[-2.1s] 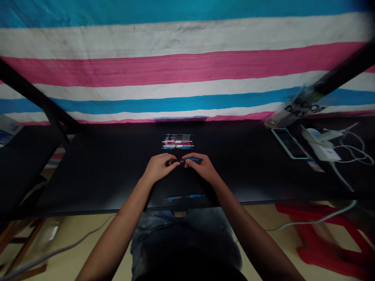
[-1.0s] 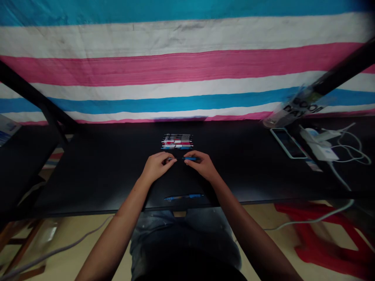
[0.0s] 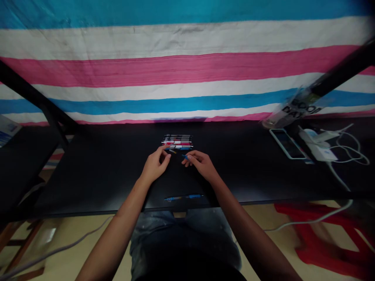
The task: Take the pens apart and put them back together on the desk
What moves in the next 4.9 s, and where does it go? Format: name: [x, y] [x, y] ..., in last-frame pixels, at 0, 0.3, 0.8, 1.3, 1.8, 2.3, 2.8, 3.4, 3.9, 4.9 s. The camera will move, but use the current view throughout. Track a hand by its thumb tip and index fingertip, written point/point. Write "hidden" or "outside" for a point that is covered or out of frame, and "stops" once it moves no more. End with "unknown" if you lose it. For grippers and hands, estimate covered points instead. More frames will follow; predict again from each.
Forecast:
left hand: [169, 155]/[171, 147] [169, 154]/[173, 154] [167, 153]/[170, 151] [167, 155]/[170, 153] [170, 155]/[172, 155] [169, 155]/[171, 152] [169, 156]/[171, 152] [170, 155]/[172, 153] [171, 156]/[171, 153] [174, 159]/[176, 157]

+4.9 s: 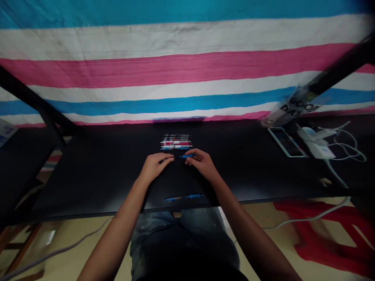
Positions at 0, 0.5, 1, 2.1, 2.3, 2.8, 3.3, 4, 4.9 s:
blue ballpoint pen: [181, 158] [179, 160] [178, 161] [176, 160] [177, 160] [175, 159] [175, 160] [176, 160] [167, 156]
left hand: [173, 159]/[175, 157] [176, 162]/[177, 160] [176, 163]/[177, 161] [175, 162]/[176, 160] [175, 162]/[175, 160] [174, 161]/[174, 160] [174, 162]/[173, 160] [175, 162]/[174, 160] [152, 143]/[158, 153]
right hand: [185, 158]/[186, 155] [183, 162]/[184, 158] [182, 161]/[183, 160] [184, 161]/[183, 159] [184, 159]/[184, 161] [185, 159]/[185, 160] [184, 159]/[185, 161] [185, 159]/[185, 163] [179, 161]/[181, 164]

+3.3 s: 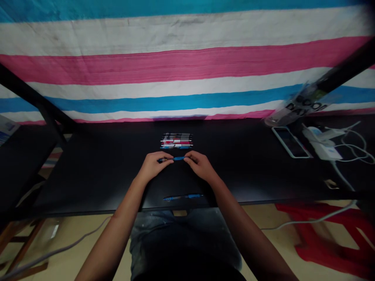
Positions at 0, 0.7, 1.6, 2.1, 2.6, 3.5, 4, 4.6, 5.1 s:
blue ballpoint pen: [175, 159] [175, 159] [166, 155] stops
left hand: [173, 161]/[173, 159] [175, 161]/[174, 160] [151, 142]/[158, 153] [152, 143]/[155, 153] [149, 145]/[157, 151] [151, 147]/[155, 153] stops

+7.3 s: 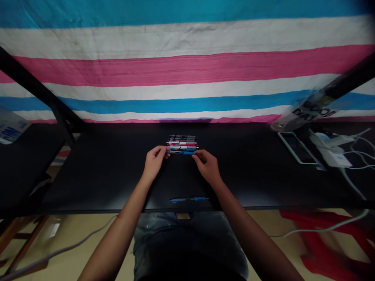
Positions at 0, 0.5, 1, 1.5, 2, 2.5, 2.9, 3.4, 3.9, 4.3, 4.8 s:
blue ballpoint pen: [180, 152] [182, 152] [182, 152] [182, 152] [182, 153] [164, 141] [163, 143] [169, 150] [170, 150] [172, 151] [182, 163]
blue ballpoint pen: [189, 199] [189, 199] [189, 199] [188, 195] [188, 161] [180, 153] [180, 152] [181, 152] [181, 151] [181, 152] [180, 155]
left hand: [167, 147]/[170, 150] [168, 153]/[170, 152] [169, 153]/[170, 152] [169, 152]/[169, 153] [175, 156]/[176, 157] [159, 146]/[161, 145] [163, 150]/[162, 149] [166, 154]/[166, 153] [167, 152]/[166, 151] [172, 153]/[171, 152] [182, 165]/[183, 163]
right hand: [193, 156]/[193, 155] [195, 155]/[193, 152] [195, 166]/[193, 164] [200, 197]/[195, 196] [191, 159]/[191, 165] [193, 156]/[190, 153] [192, 157]/[187, 151] [192, 157]/[187, 152] [193, 157]/[187, 151] [191, 156]/[188, 153] [190, 158]/[191, 165]

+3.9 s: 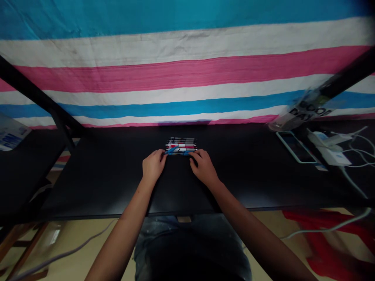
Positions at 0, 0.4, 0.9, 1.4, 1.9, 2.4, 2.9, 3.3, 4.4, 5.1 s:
blue ballpoint pen: [169, 152] [172, 153] [181, 165] [181, 164] stops
left hand: [166, 155]/[165, 154] [171, 156]/[170, 155] [181, 168]/[183, 165] [180, 166]/[180, 164] [179, 166]/[180, 162] [179, 166]/[180, 162] [179, 166]/[180, 163] [178, 165]/[181, 162] [176, 165]/[178, 164] [179, 165]/[181, 163]
right hand: [192, 159]/[187, 154] [190, 159]/[187, 155] [189, 161]/[191, 168] [190, 160]/[190, 167] [189, 164]/[187, 161] stops

